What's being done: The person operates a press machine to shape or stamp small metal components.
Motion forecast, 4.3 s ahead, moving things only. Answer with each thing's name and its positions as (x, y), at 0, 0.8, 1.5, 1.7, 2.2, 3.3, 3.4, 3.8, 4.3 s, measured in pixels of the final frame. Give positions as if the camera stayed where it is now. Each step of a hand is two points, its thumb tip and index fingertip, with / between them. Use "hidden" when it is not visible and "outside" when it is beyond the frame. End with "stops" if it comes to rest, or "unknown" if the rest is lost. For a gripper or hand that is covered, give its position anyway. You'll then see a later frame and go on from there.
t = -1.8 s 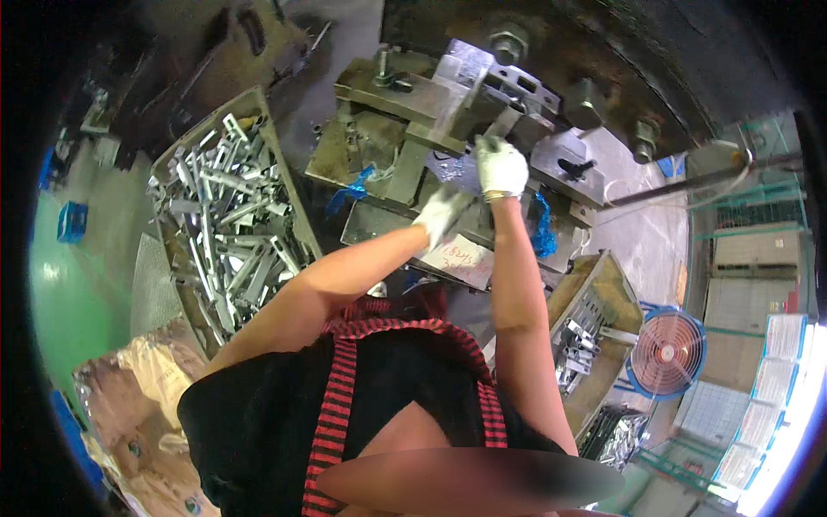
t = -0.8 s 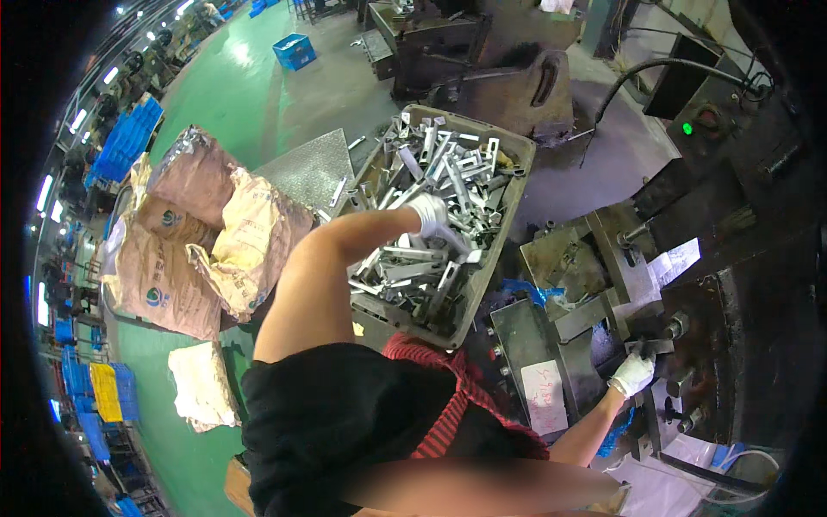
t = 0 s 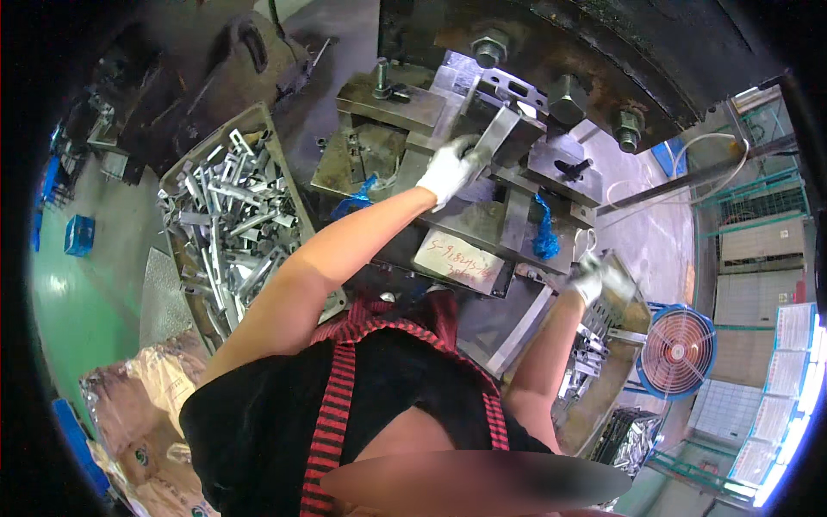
slotted metal bracket: (492, 138) (499, 132) (507, 131) (499, 140) (497, 132) hidden hidden hidden hidden
slotted metal bracket: hidden hidden hidden (232, 237) (411, 153) (490, 141) (491, 140) (503, 134) (505, 135)
left hand: (482, 153)/(477, 138) (449, 196)/(445, 180) (233, 253)/(230, 261) (244, 241)/(249, 245) (401, 178)/(397, 175) (476, 159)/(472, 148) (453, 181)/(450, 166) (290, 257)/(281, 248) (256, 264)/(247, 264)
right hand: (582, 256)/(583, 252) (478, 149)/(484, 148) (482, 144)/(491, 144) (479, 147)/(489, 147) (480, 146)/(496, 153) (592, 277)/(587, 270) (550, 229)/(550, 224) (481, 150)/(485, 145) (481, 149)/(485, 149)

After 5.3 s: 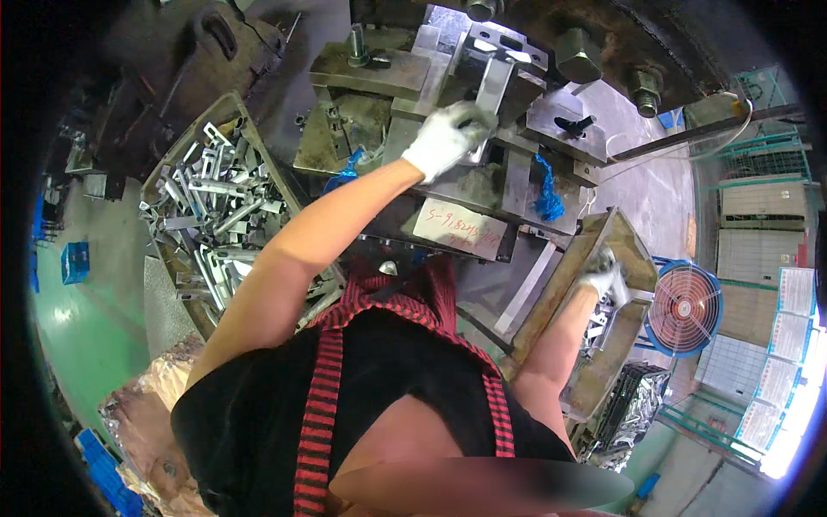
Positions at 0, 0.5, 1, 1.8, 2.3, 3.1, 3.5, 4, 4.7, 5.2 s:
slotted metal bracket: hidden hidden hidden (276, 176) (482, 105) (489, 102) (500, 89) (501, 89) (492, 104) hidden
slotted metal bracket: hidden hidden hidden hidden hidden hidden hidden hidden (398, 127) (484, 100)
left hand: (480, 130)/(487, 121) (416, 174)/(422, 162) (270, 265)/(263, 257) (260, 218)/(281, 199) (463, 132)/(460, 114) (459, 150)/(451, 137) (266, 259)/(260, 255) (244, 276)/(244, 268) (395, 152)/(397, 153) (466, 133)/(455, 110)
right hand: (617, 253)/(604, 238) (471, 123)/(479, 119) (471, 100)/(480, 101) (475, 114)/(484, 107) (485, 128)/(488, 131) (570, 216)/(570, 211) (473, 102)/(481, 105) (473, 103)/(485, 103) (471, 125)/(479, 125) (567, 195)/(566, 190)

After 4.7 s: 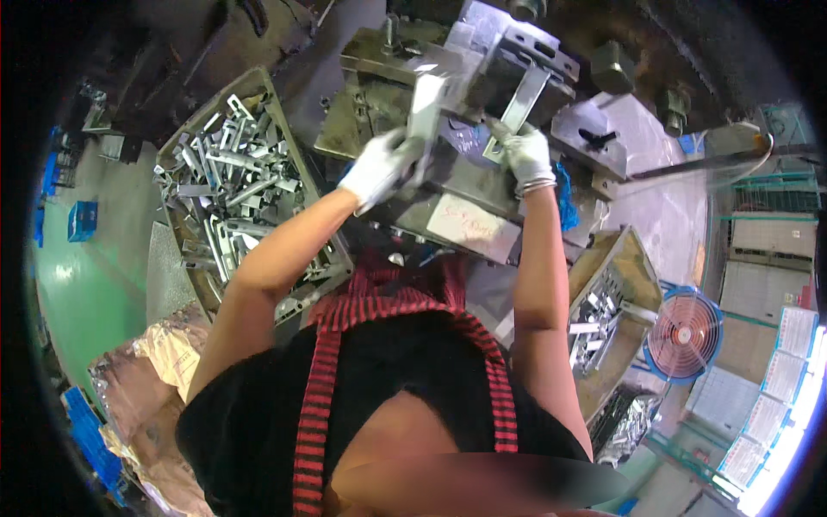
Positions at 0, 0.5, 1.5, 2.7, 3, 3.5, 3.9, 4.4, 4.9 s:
slotted metal bracket: (424, 119) (512, 102) (522, 99) hidden hidden hidden hidden hidden hidden
slotted metal bracket: hidden hidden (287, 235) (517, 97) (514, 99) (527, 93) (519, 101) (525, 110) hidden
slotted metal bracket: hidden hidden hidden hidden hidden hidden (241, 207) (452, 108) (519, 98)
left hand: (419, 143)/(420, 144) (490, 133)/(482, 109) (259, 219)/(264, 204) (506, 115)/(500, 105) (344, 167)/(339, 159) (295, 246)/(293, 236) (231, 188)/(242, 184) (443, 131)/(438, 132) (511, 115)/(502, 110)
right hand: (496, 126)/(504, 127) (583, 206)/(583, 201) (492, 107)/(499, 110) (593, 239)/(593, 232) (495, 121)/(505, 120) (495, 107)/(500, 111) (495, 113)/(506, 116) (505, 121)/(513, 123) (547, 157)/(549, 152)

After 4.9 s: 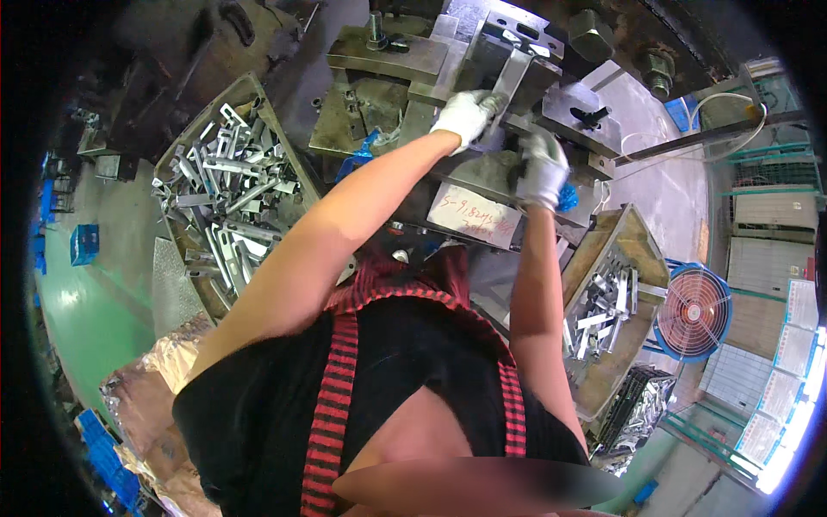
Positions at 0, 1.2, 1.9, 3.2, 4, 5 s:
slotted metal bracket: (508, 83) (505, 80) (515, 76) (524, 92) hidden hidden
slotted metal bracket: hidden hidden hidden (465, 87) (514, 77) (504, 82)
left hand: (501, 99)/(492, 96) (499, 96)/(489, 92) (247, 209)/(244, 204) (460, 109)/(449, 102) (272, 247)/(269, 240) (254, 198)/(262, 191)
right hand: (541, 139)/(543, 134) (500, 120)/(507, 116) (488, 90)/(497, 89) (504, 112)/(511, 115) (484, 94)/(493, 93) (484, 96)/(497, 93)

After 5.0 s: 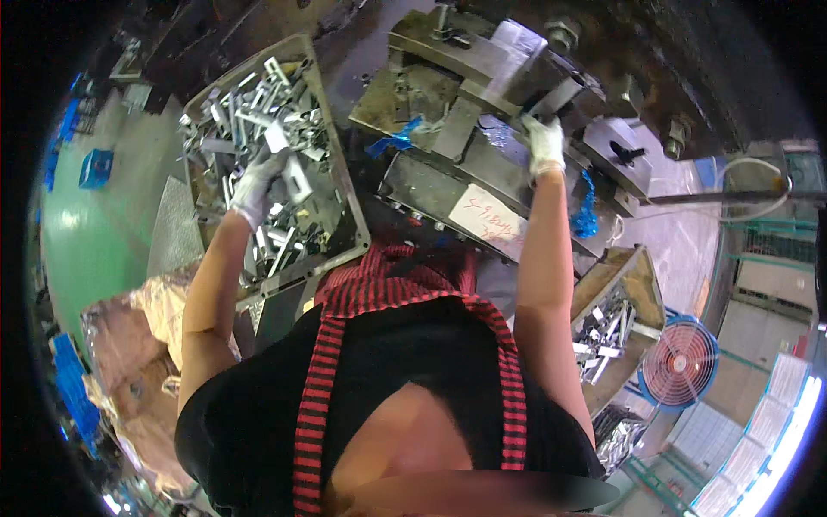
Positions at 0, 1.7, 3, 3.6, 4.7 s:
slotted metal bracket: (288, 165) (560, 100) hidden hidden hidden
left hand: (283, 156)/(292, 151) (241, 219)/(244, 214) (545, 113)/(539, 101) (343, 140)/(346, 132) (539, 110)/(534, 104)
right hand: (530, 110)/(542, 109) (532, 103)/(543, 111) (575, 195)/(579, 189) (540, 108)/(554, 122) (541, 138)/(547, 133)

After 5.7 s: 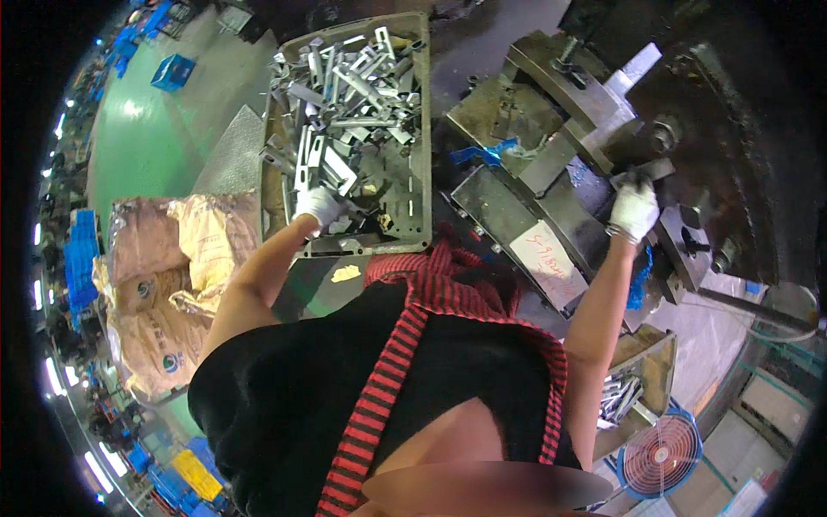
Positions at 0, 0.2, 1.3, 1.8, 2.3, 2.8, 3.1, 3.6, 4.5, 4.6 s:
slotted metal bracket: hidden (315, 114) (615, 231) (644, 168) (653, 164) (657, 167) (645, 169) (648, 180) hidden hidden
slotted metal bracket: hidden hidden hidden hidden hidden hidden (365, 142) (603, 147) (657, 168) (656, 169)
left hand: (343, 206)/(335, 202) (339, 141)/(333, 137) (566, 264)/(624, 220) (632, 184)/(626, 176) (426, 158)/(426, 154) (346, 198)/(346, 191) (356, 129)/(361, 135) (596, 164)/(588, 150) (398, 151)/(398, 146) (339, 156)/(340, 150)
right hand: (631, 169)/(635, 172) (629, 178)/(635, 181) (637, 223)/(627, 217) (630, 217)/(638, 213) (628, 165)/(633, 176) (631, 165)/(636, 174) (629, 170)/(635, 176) (626, 185)/(629, 195) (632, 164)/(633, 166) (633, 163)/(634, 164)

